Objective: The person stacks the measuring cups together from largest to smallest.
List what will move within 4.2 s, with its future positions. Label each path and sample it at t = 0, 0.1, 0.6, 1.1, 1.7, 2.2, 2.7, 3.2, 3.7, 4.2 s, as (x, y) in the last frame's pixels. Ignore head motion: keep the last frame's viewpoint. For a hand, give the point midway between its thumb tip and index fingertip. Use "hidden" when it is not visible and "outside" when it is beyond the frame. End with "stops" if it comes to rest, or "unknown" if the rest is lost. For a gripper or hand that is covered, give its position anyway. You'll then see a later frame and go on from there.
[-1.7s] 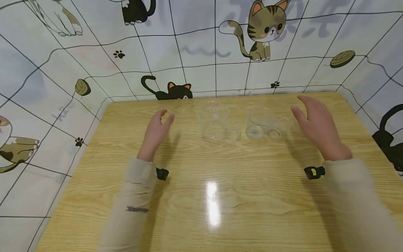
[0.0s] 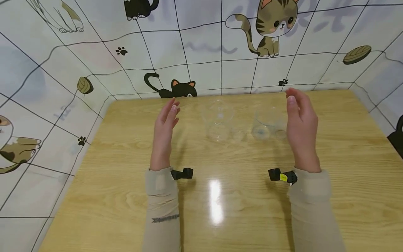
left hand: (176, 103) (177, 102) (185, 101) (193, 103) (200, 106) (206, 108) (211, 111) unknown
right hand: (292, 94) (291, 93) (284, 91) (279, 94) (273, 96) (265, 98) (250, 106) (241, 111) (237, 112) (236, 115)

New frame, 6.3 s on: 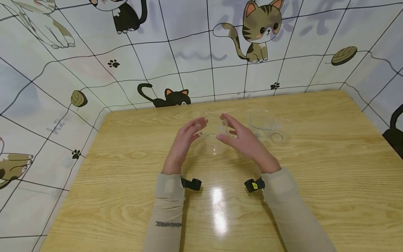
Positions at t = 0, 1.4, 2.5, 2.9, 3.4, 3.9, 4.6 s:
large clear measuring cup: (213, 132) (213, 137) (214, 141) stops
left hand: (204, 121) (206, 124) (210, 125) (212, 125) (213, 123) (214, 131) (214, 138)
right hand: (222, 124) (221, 130) (221, 135) (220, 137) (219, 138) stops

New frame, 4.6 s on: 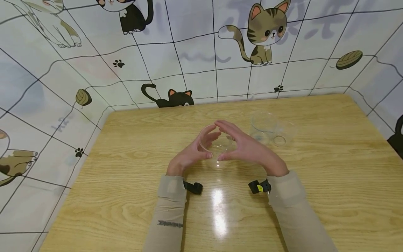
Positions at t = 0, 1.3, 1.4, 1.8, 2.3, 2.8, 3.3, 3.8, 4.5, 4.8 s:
right hand: (220, 140) (218, 139) (219, 139) (224, 133) (233, 125) (252, 113) (265, 106) (266, 108) (261, 113) (261, 115)

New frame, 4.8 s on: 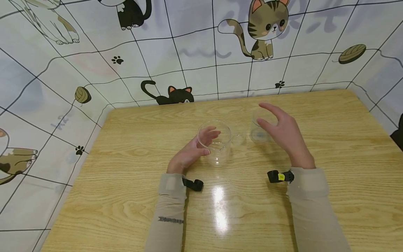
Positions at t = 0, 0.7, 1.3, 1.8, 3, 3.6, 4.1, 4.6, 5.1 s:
right hand: (262, 111) (261, 114) (260, 114) (262, 113) (264, 115) (268, 113) (271, 115) stops

